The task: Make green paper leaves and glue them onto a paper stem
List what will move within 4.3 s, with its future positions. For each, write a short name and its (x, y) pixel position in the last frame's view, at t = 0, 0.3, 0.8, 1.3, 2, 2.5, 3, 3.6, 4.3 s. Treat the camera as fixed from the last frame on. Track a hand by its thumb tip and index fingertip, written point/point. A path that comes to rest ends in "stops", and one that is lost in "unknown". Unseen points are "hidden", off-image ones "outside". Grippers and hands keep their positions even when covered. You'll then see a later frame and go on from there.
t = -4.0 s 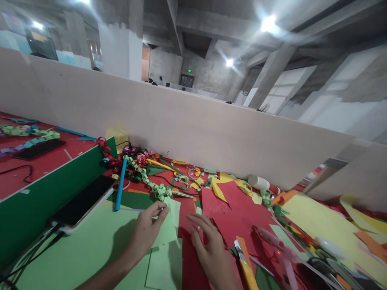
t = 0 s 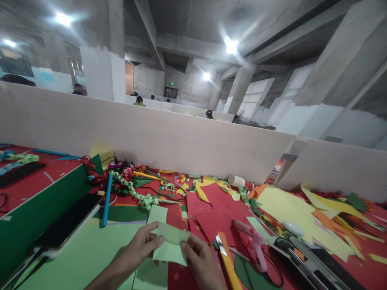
small light green paper square: (171, 244) (170, 247) (169, 243) (177, 270) (186, 287) (180, 284) (186, 288) (181, 278) (183, 261)
left hand: (167, 236)/(169, 232) (165, 231)/(166, 234) (166, 231)/(166, 230) (170, 257)/(170, 257) outside/(181, 289) outside/(180, 289) outside/(179, 289) (170, 284)/(177, 259) (182, 253)/(179, 257)
right hand: (181, 242)/(177, 239) (181, 238)/(178, 243) (179, 236)/(180, 235) (186, 257)/(187, 255) (199, 278)/(196, 261) outside/(180, 275) outside/(198, 271) (191, 273)/(192, 276) (188, 250)/(188, 255)

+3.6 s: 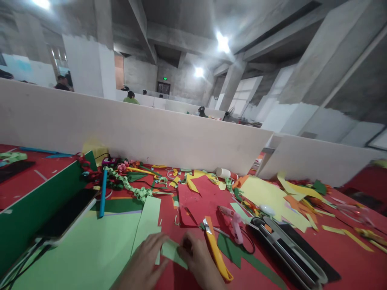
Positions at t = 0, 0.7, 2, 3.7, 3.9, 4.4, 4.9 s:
small light green paper square: (173, 252) (175, 238) (172, 255) (170, 253) (171, 257) (171, 249) (168, 226)
left hand: (164, 257)/(169, 238) (173, 232)/(171, 236) (166, 258)/(172, 257) (167, 262)/(170, 257) (164, 264)/(172, 262) (165, 250)/(173, 238) (170, 219)/(166, 228)
right hand: (181, 248)/(181, 250) (179, 230)/(178, 234) (180, 256)/(173, 253) (178, 262)/(174, 247) (178, 256)/(173, 247) (177, 246)/(176, 245) (172, 216)/(172, 223)

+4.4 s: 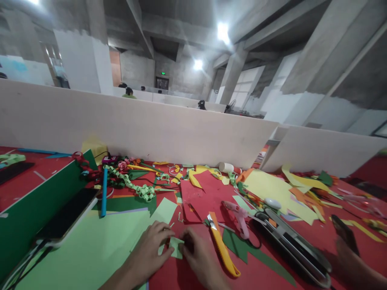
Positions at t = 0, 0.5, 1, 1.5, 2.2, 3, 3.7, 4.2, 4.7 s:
small light green paper square: (176, 247) (172, 224) (167, 219) (174, 217) (168, 213) (187, 255) (193, 253) (193, 252) (192, 249)
left hand: (170, 247)/(178, 236) (173, 217)/(171, 226) (171, 220)/(162, 227) (167, 215)/(163, 222) (157, 201)/(156, 209) (177, 281)/(182, 275) (187, 270)/(191, 252) (187, 273)/(193, 252) (189, 278)/(194, 257)
right hand: (182, 244)/(181, 242) (176, 213)/(176, 220) (170, 224)/(171, 218) (183, 213)/(183, 214) (184, 222)/(177, 220) unknown

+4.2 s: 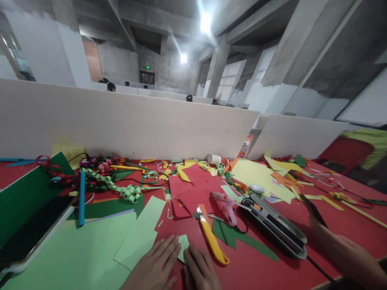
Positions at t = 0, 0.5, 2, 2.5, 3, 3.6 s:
small light green paper square: (183, 247) (182, 244) hidden (189, 256) (189, 256) (178, 252)
left hand: (177, 270)/(182, 247) (179, 274)/(184, 252) (165, 266)/(168, 246) (165, 263)/(168, 243) (169, 273)/(177, 259) (160, 262)/(172, 248)

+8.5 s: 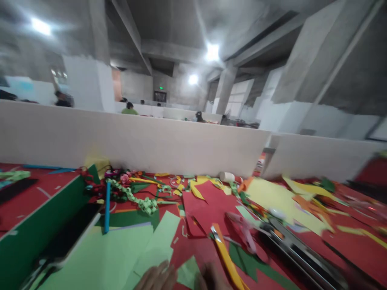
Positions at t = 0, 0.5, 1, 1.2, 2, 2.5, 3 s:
small light green paper square: (188, 272) (179, 246) (172, 223) (173, 232) (182, 234) (165, 227) (167, 228)
left hand: (166, 289)/(180, 280) (171, 228)/(173, 226) (166, 217)/(164, 221) (166, 219)/(164, 222) (176, 235)/(174, 216) (168, 221)/(166, 225) (165, 219)/(164, 226)

